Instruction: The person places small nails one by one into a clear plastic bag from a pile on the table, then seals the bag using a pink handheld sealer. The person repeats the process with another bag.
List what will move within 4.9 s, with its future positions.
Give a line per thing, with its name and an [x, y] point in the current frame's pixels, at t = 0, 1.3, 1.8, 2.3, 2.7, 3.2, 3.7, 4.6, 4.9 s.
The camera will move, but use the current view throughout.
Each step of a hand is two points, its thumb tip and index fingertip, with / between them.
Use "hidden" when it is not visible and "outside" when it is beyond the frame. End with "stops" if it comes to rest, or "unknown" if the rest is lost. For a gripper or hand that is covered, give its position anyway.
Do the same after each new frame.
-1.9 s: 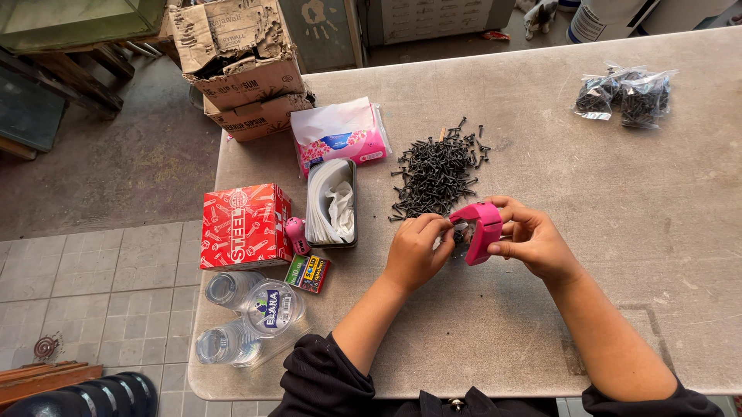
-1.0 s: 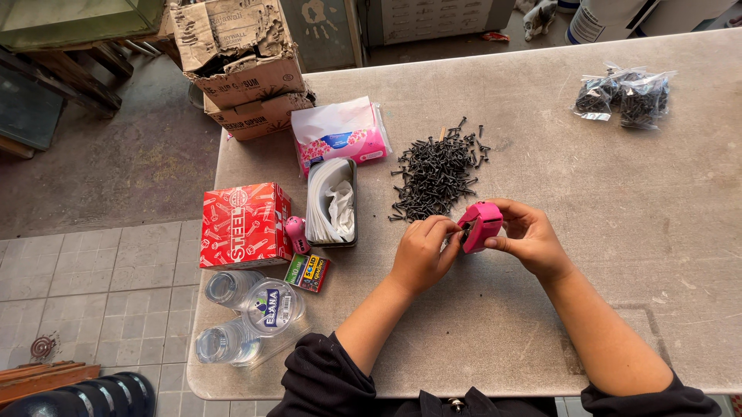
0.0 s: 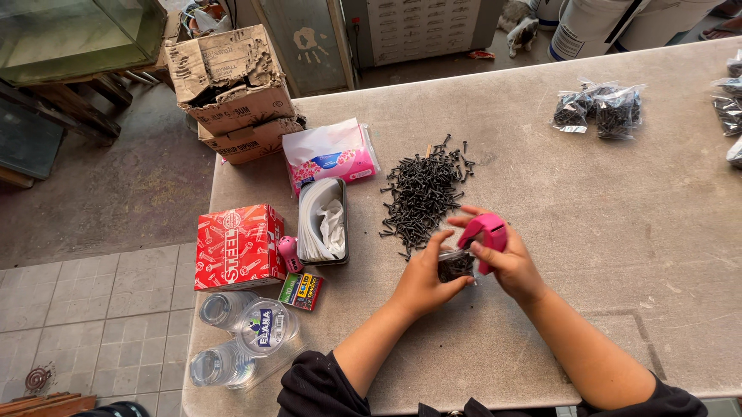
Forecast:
pink stapler: [486, 234] [539, 266] stops
clear bag filled with black nails: [456, 265] [460, 241] [465, 232] [459, 253] [464, 231] [636, 131] stops
empty clear plastic bag: hidden hidden hidden hidden hidden hidden [339, 221] [398, 259] [443, 241]
left hand: [470, 281]/[453, 232] [460, 251]/[437, 237] [461, 254]/[447, 224] [462, 284]/[441, 244] [472, 263]/[452, 222] [428, 253]/[419, 221] [338, 231]/[337, 224] [404, 295]/[393, 250] [420, 262]/[422, 251]
right hand: [466, 244]/[463, 206] [464, 257]/[470, 228] [473, 247]/[475, 221] [459, 268]/[474, 235] [470, 238]/[485, 210] [424, 221]/[421, 205] [338, 228]/[346, 222] [412, 265]/[411, 274] [459, 244]/[453, 243]

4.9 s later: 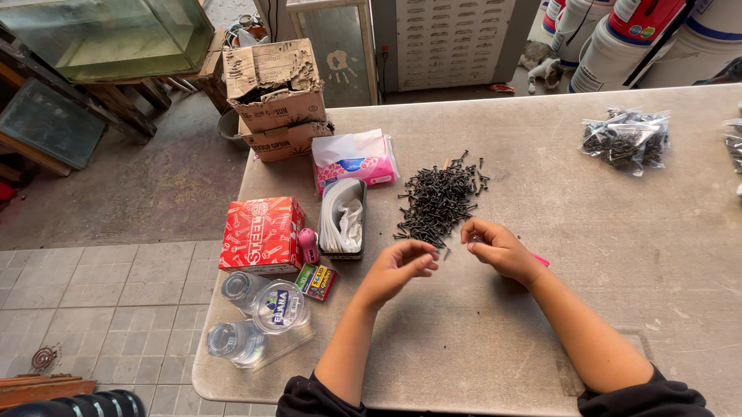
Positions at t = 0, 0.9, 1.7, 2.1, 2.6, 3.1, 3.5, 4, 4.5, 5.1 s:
empty clear plastic bag: [454, 241] [463, 223] [429, 246] [441, 261] [453, 251] [448, 257] [449, 247] [450, 249] [460, 252] [457, 261]
left hand: [431, 259]/[434, 250] [457, 247]/[450, 242] [457, 263]/[438, 263] [456, 264]/[452, 279] [441, 256]/[441, 258] [444, 258]/[456, 264] [441, 256]/[451, 244] [449, 261]/[442, 247] [459, 263]/[448, 254] [438, 248]/[428, 237]
right hand: [470, 245]/[464, 243] [444, 260]/[463, 256] [447, 278]/[453, 254] [463, 262]/[456, 258] [470, 253]/[466, 246] [469, 244]/[464, 255] [478, 245]/[476, 237] [464, 264]/[466, 251] [461, 268]/[465, 256] [456, 283]/[458, 258]

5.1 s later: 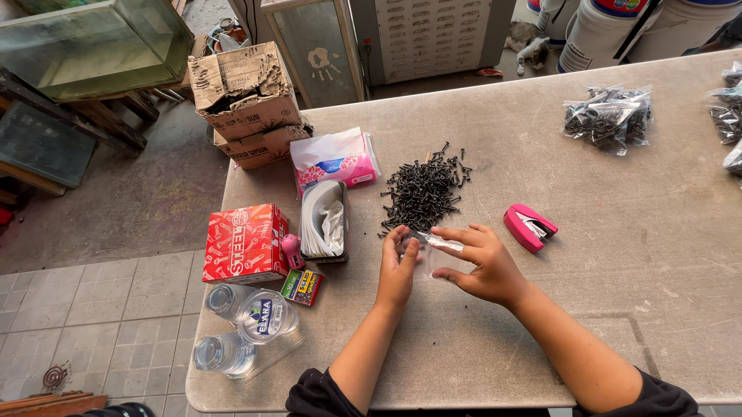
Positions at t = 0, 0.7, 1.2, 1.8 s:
left hand: [414, 240]/[407, 229] [398, 239]/[406, 244] [392, 236]/[402, 245] [388, 236]/[397, 241]
right hand: [432, 274]/[432, 249] [446, 273]/[442, 238] [438, 261]/[448, 257] [443, 252]/[445, 238]

